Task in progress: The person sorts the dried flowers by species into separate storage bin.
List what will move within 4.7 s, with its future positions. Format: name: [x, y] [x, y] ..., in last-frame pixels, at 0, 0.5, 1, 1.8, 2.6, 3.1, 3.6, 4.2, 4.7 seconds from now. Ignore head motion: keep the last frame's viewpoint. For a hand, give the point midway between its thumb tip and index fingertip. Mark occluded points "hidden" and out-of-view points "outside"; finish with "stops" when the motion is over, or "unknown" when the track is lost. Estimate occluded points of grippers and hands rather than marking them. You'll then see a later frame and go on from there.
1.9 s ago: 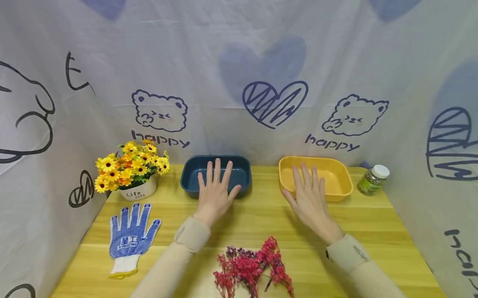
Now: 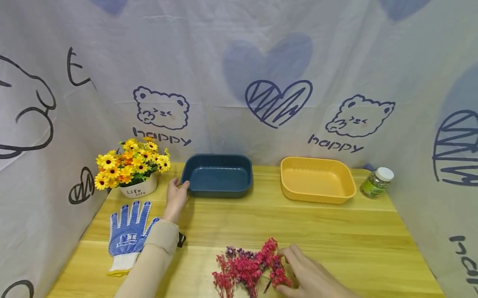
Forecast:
red dried flower sprig: [274, 263] [274, 263] [276, 261] [283, 251] [276, 253] [276, 256] [271, 218] [249, 178] [232, 164]
left hand: [183, 178] [188, 179] [190, 180] [190, 179] [191, 179] [190, 179] [190, 179] [194, 178] [193, 176]
right hand: [271, 264] [275, 275] [279, 269] [283, 252] [279, 264] [275, 267] [271, 226] [247, 184] [232, 171]

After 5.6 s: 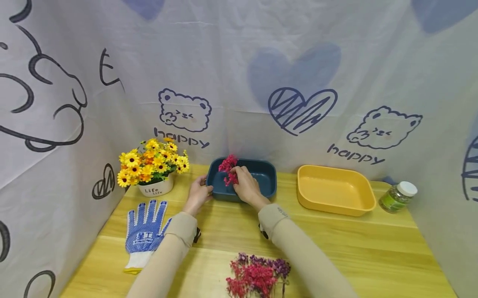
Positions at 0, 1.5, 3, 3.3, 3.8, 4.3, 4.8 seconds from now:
red dried flower sprig: [261, 279] [261, 279] [260, 276] [261, 275] [270, 273] [273, 273] [275, 263]
right hand: [231, 176] [250, 190] [254, 272] [257, 271] [262, 268] [264, 265] [262, 256]

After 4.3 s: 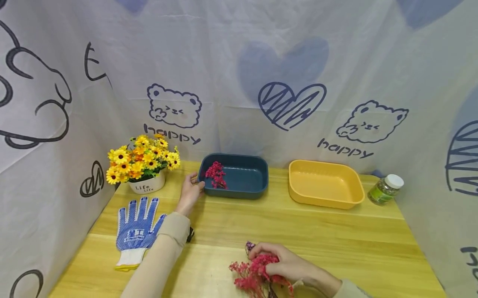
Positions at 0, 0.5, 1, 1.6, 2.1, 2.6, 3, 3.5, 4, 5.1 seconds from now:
red dried flower sprig: [264, 267] [266, 257] [267, 235] [267, 189] [262, 171] [256, 161] [248, 163] [242, 167] [238, 169] [236, 174]
right hand: [255, 259] [253, 250] [256, 226] [261, 185] [255, 165] [251, 155] [243, 159] [237, 164] [233, 166] [237, 158]

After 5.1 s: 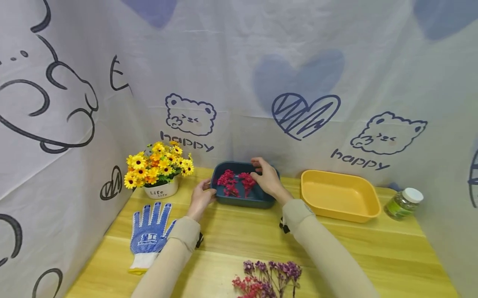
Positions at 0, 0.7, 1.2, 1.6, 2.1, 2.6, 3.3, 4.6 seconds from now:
red dried flower sprig: [248, 288] [248, 288] [248, 288] [248, 288] [248, 288] outside [254, 277] [273, 187]
right hand: [248, 165] [250, 178] [242, 210] [233, 251] [233, 283] [232, 289] [244, 262] [270, 174]

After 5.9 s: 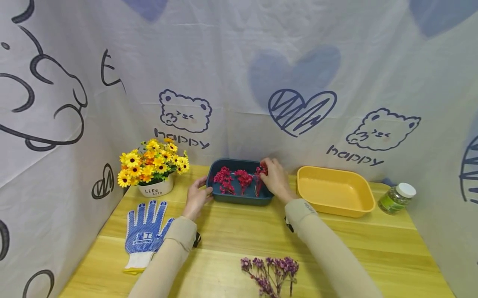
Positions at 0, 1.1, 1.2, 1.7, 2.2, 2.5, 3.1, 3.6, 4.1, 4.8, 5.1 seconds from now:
purple dried flower sprig: [254, 269] [254, 269] [254, 269] [254, 269] [254, 269] [254, 269] [264, 285] [263, 281] [269, 264] [284, 237] [294, 224]
left hand: [209, 180] [210, 180] [209, 179] [213, 177] [252, 225] [261, 260] [268, 285] [263, 276] [267, 256] [278, 232] [287, 219]
right hand: [258, 167] [279, 161] [288, 160] [337, 167] [359, 187] [361, 193] stops

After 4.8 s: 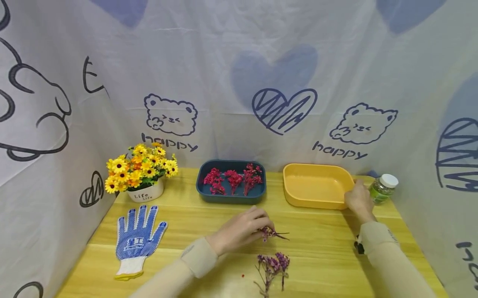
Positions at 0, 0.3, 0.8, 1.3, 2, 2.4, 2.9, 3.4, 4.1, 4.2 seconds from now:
purple dried flower sprig: [270, 233] [279, 219] [293, 204] [299, 192] [297, 189] [299, 192] [299, 193] [299, 188] stops
left hand: [267, 229] [275, 216] [288, 201] [293, 185] [294, 180] [295, 183] [297, 186] [292, 179] [290, 214] [289, 228]

